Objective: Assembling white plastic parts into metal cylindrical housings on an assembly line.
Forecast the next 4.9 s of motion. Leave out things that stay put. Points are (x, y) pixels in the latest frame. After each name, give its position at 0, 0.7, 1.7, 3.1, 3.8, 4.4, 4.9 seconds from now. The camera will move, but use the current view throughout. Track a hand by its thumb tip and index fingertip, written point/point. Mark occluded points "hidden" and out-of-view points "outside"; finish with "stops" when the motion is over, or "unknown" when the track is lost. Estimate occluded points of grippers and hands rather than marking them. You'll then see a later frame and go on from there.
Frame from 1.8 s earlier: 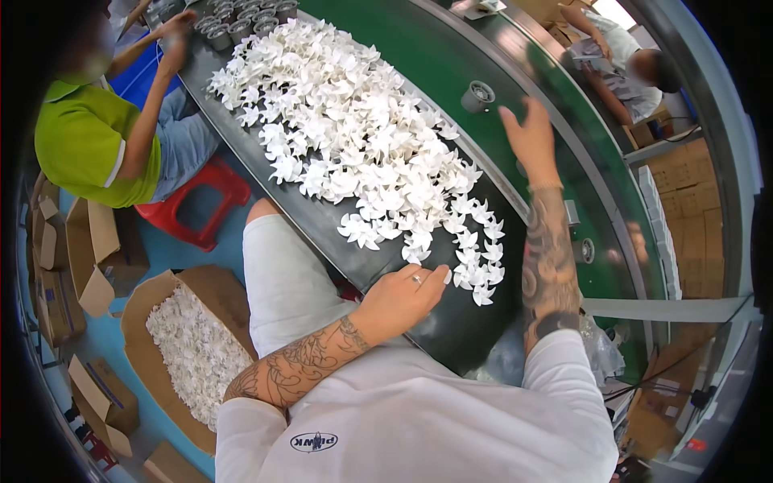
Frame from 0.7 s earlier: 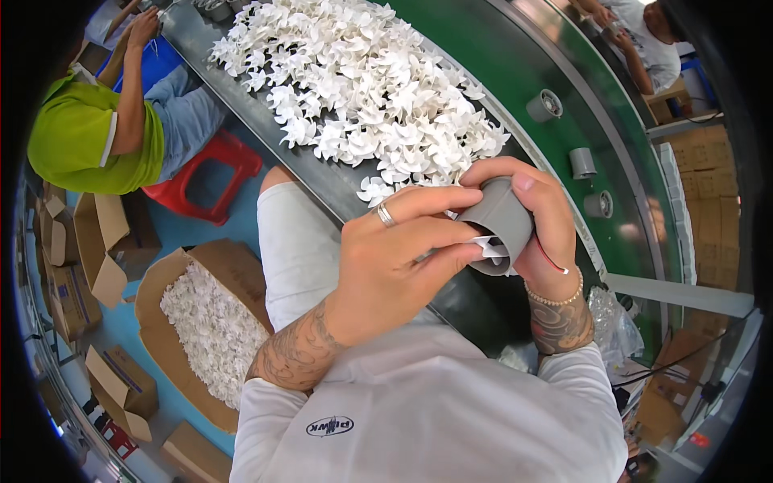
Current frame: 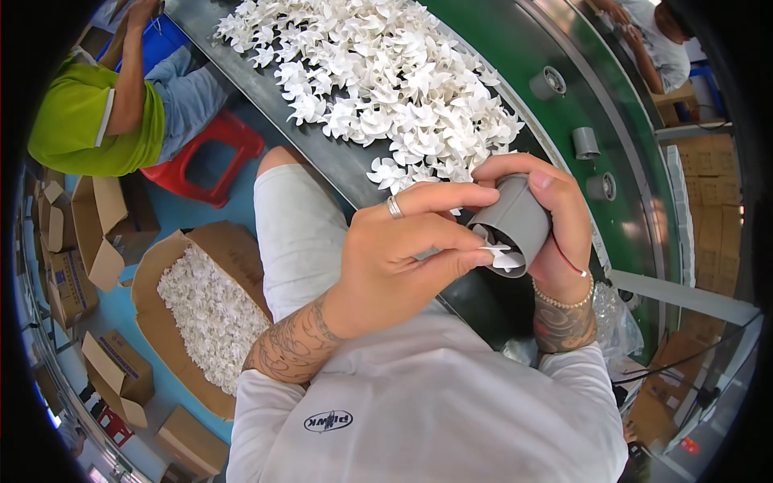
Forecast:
grey cylindrical housing: (586, 142) (586, 142) (586, 142) (551, 265) (508, 276) (631, 185) (607, 123)
grey cylindrical housing: (547, 83) (547, 83) (547, 83) (547, 83) (547, 83) (547, 83) (558, 63)
white plastic impeller: hidden hidden (502, 235) (507, 286) (486, 297) hidden hidden
left hand: (476, 258)/(475, 246) (480, 250)/(459, 232) (496, 260)/(505, 237) (478, 282)/(506, 271) (476, 294)/(471, 276) (492, 279)/(505, 261) (484, 240)/(505, 218)
right hand: (541, 176)/(479, 175) (541, 190)/(491, 192) (615, 190)/(628, 191) (555, 209)/(511, 234) (518, 240)/(491, 252) (628, 170)/(633, 175) (539, 78)/(560, 57)

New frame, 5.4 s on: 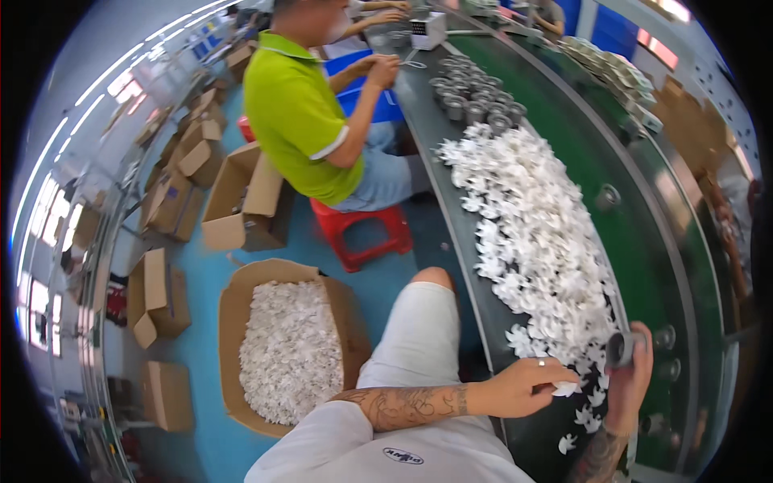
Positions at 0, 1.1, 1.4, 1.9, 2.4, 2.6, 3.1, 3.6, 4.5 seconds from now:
grey cylindrical housing: (622, 350) (565, 383) (564, 386) (568, 409) (669, 414) (666, 338) stops
grey cylindrical housing: (652, 424) (652, 424) (652, 424) (652, 424) (652, 424) (652, 424) (645, 354) (639, 372) (591, 417)
white plastic impeller: (565, 386) (546, 400) (545, 403) hidden hidden hidden hidden hidden hidden
white plastic impeller: hidden hidden hidden hidden (586, 408) (579, 407) (564, 411) (578, 399) (579, 400)
left hand: (551, 391)/(576, 377) (536, 400)/(546, 389) (538, 404)/(540, 394) (539, 424)/(541, 398) (563, 428)/(582, 412) (564, 418)/(581, 409) (557, 419)/(569, 406) (571, 401)/(582, 392) (570, 385)/(579, 385)
right hand: (645, 337)/(635, 321) (586, 369)/(553, 361) (583, 375)/(553, 363) (580, 401)/(561, 380) (674, 410)/(681, 416) (667, 376)/(683, 371) (634, 352)/(647, 351) (642, 370)/(642, 380) (578, 428)/(594, 392)

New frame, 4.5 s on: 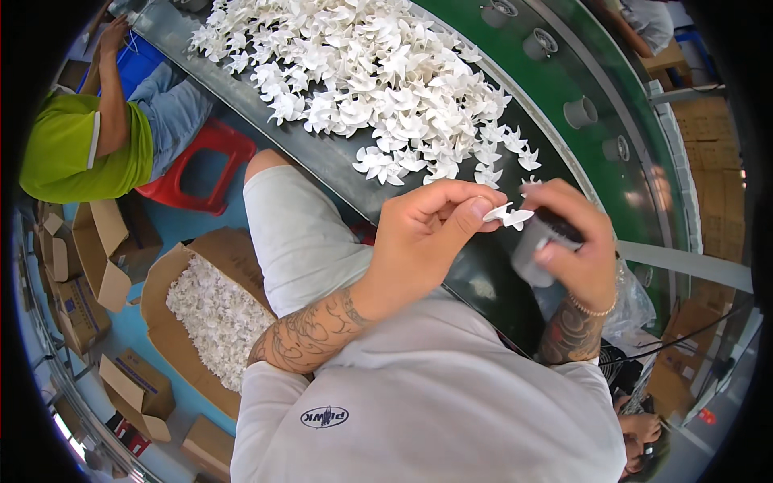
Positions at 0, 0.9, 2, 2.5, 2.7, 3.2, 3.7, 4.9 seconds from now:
grey cylindrical housing: (543, 248) (502, 250) (493, 228) (477, 237) (514, 232) (612, 279) (587, 190) (587, 190)
white plastic impeller: (508, 216) (505, 210) (489, 187) (477, 193) (505, 185) (599, 256) hidden hidden
left hand: (481, 201)/(496, 193) (491, 210)/(493, 204) (472, 192)/(485, 184) (457, 164)/(470, 194) (448, 167)/(472, 187) (477, 224)/(484, 214) (502, 263)/(520, 255) (515, 256)/(519, 244)
right hand: (532, 255)/(526, 193) (503, 224)/(505, 202) (494, 202)/(491, 193) (476, 211)/(477, 202) (506, 205)/(504, 197) (596, 263)/(599, 266) (583, 127)/(586, 109) (572, 192)/(586, 157)

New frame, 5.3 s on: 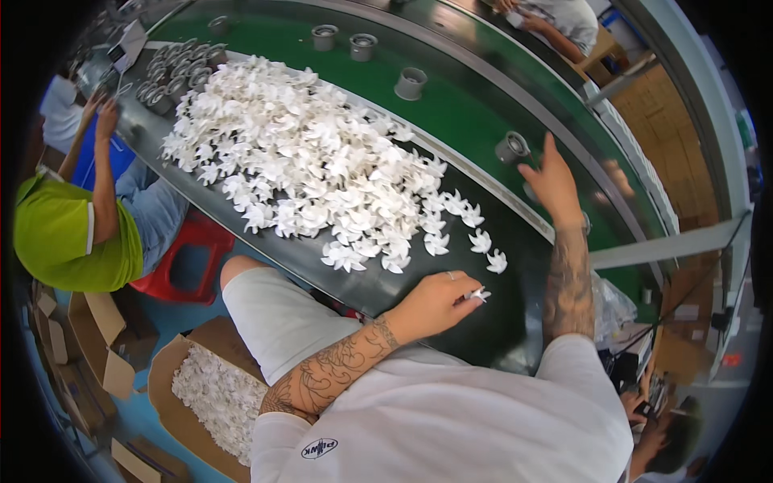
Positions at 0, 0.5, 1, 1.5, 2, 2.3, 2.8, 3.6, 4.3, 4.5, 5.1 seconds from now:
grey cylindrical housing: (411, 83) (411, 83) (393, 147) (453, 276) (436, 302) (435, 310) (447, 316) (523, 246) (590, 169) stops
grey cylindrical housing: (585, 223) (585, 223) (585, 223) (585, 223) (585, 223) (585, 223) (585, 223) (585, 223) (548, 182) (556, 219) (512, 257)
white plastic impeller: (479, 295) (478, 288) (365, 249) (435, 294) (432, 334) (430, 338) (441, 332) hidden hidden hidden hidden
white plastic impeller: (496, 261) (496, 261) (496, 261) hidden hidden hidden hidden (486, 237) (479, 243) (477, 247) (439, 257)
left hand: (478, 300)/(479, 289) (477, 293)/(477, 283) (382, 265)/(383, 250) (424, 305)/(433, 287) (407, 329)/(409, 315) (411, 335)/(411, 322) (432, 326)/(403, 314) (491, 273)/(502, 254) (479, 281)/(488, 259) (477, 274)/(481, 260) (434, 263)/(440, 250)
right hand: (525, 165)/(541, 140) (417, 108)/(437, 71) (385, 183)/(378, 116) (507, 230)/(439, 241) (467, 239)/(393, 255) (459, 251)/(394, 263) (466, 281)/(425, 276) (566, 173)/(581, 162) (532, 173)/(534, 152) (564, 194)/(529, 183) (512, 213)/(467, 211)

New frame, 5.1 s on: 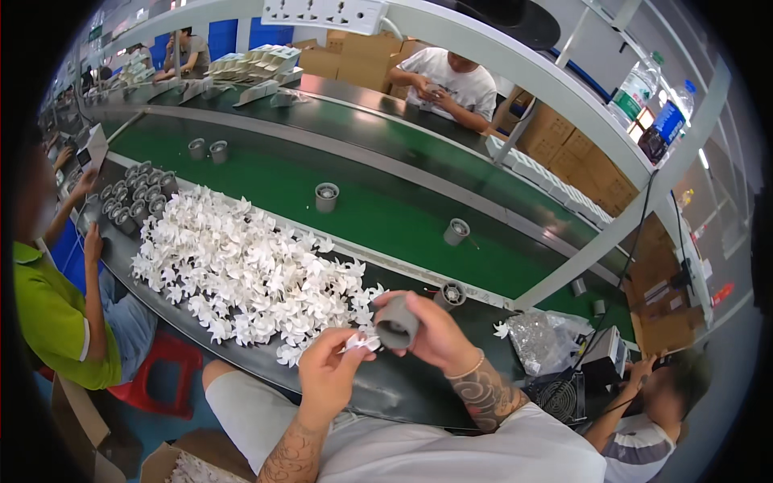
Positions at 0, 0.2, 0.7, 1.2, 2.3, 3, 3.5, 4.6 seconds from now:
grey cylindrical housing: (451, 296) (451, 296) (451, 296) (451, 296) (451, 296) (451, 296) (420, 334) (345, 379)
grey cylindrical housing: (396, 324) (361, 338) (335, 361) (339, 376) (391, 223) stops
white plastic impeller: (364, 342) (351, 353) hidden hidden hidden hidden hidden hidden
white plastic impeller: hidden hidden hidden hidden hidden hidden (392, 349) (366, 392)
left hand: (360, 347)/(361, 336) (340, 357)/(342, 349) (346, 366)/(343, 358) (341, 381)/(336, 374) (419, 365)/(425, 341) (406, 358)/(407, 341) (395, 358)/(389, 347) (363, 394)/(336, 388)
right hand: (413, 291)/(378, 300) (372, 306)/(341, 315) (356, 323)/(335, 328) (350, 343)/(331, 347) (443, 217)/(457, 194) (409, 217)/(416, 187) (430, 302)/(406, 316) (364, 357)/(351, 368)

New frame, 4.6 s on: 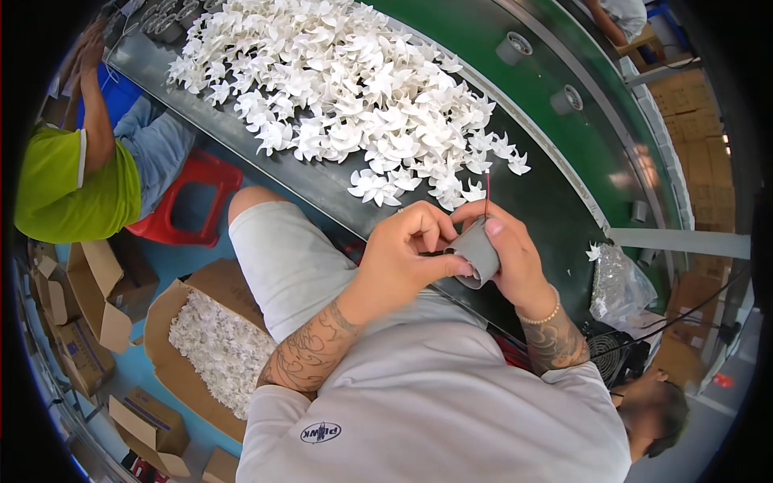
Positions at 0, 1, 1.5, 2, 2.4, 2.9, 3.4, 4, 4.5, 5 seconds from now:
grey cylindrical housing: (476, 251) (631, 150) stops
grey cylindrical housing: hidden hidden (636, 159) (553, 207) (522, 233) (524, 221) (525, 218) (516, 223) (511, 223) (498, 217)
white plastic impeller: hidden hidden hidden (468, 215) (478, 213) (475, 213) (449, 214) (458, 220) (463, 233) (447, 235)
left hand: (459, 267)/(430, 249) (467, 264)/(445, 268) (457, 228)/(470, 203) (450, 244)/(461, 227) (457, 221)/(474, 205) (469, 241)/(473, 204) (449, 232)/(459, 212) (463, 228)/(462, 198) (468, 245)/(474, 219) (455, 237)/(454, 224)
right hand: (487, 222)/(453, 227) (636, 145)/(630, 146) (632, 150)/(638, 155) (571, 203)/(566, 184) (553, 209)/(511, 212) (544, 199)/(514, 200) (543, 195)/(517, 196) (544, 198)/(493, 191) (547, 206)/(489, 186) (533, 204)/(478, 187)

